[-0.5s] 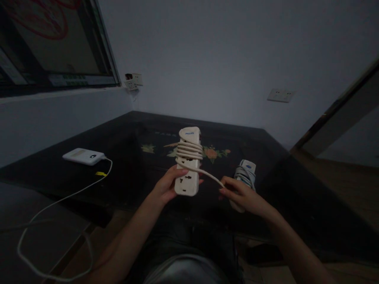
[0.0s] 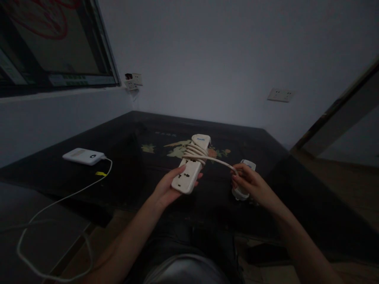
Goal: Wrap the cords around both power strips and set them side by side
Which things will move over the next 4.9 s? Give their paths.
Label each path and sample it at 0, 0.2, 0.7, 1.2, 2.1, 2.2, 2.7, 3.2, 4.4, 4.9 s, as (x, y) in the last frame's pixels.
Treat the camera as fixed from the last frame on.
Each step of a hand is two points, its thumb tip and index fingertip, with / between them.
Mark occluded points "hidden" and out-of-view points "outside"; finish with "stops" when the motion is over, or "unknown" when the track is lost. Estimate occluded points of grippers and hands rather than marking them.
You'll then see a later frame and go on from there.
cream power strip with cream cord: (192, 163) (190, 164) (190, 160) (230, 213) (219, 194) (216, 193) (205, 171) (204, 173) (222, 172) (225, 173)
left hand: (187, 167)/(194, 164) (185, 167)/(192, 163) (182, 165)/(192, 162) (199, 210)/(209, 202) (212, 194)/(214, 187) (210, 190)/(210, 186) (202, 181)/(202, 175) (196, 185)/(199, 173) (223, 169)/(218, 163) unknown
right hand: (232, 176)/(230, 174) (229, 183)/(225, 184) (225, 185)/(225, 189) (213, 192)/(209, 192) (204, 176)/(202, 179) (205, 179)/(200, 180) (204, 186)/(195, 181) (201, 188)/(194, 183) (235, 184)/(245, 169) (242, 186)/(247, 170)

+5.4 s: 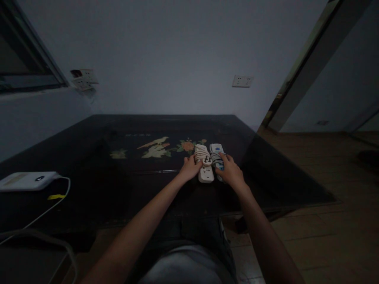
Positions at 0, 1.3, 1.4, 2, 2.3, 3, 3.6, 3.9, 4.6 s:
left hand: (202, 161)/(196, 154) (191, 159)/(194, 157) (192, 160)/(194, 156) (192, 171)/(197, 164) (193, 168)/(197, 162) (198, 169)/(196, 156) (195, 171)/(196, 171) (194, 168)/(195, 169) (196, 168)/(198, 164)
right hand: (216, 168)/(220, 154) (202, 176)/(196, 165) (203, 176)/(198, 167) (198, 177)/(196, 166) (197, 177)/(197, 167) (196, 175)/(201, 155) (199, 174)/(199, 158) (203, 174)/(200, 159) (203, 177)/(201, 161)

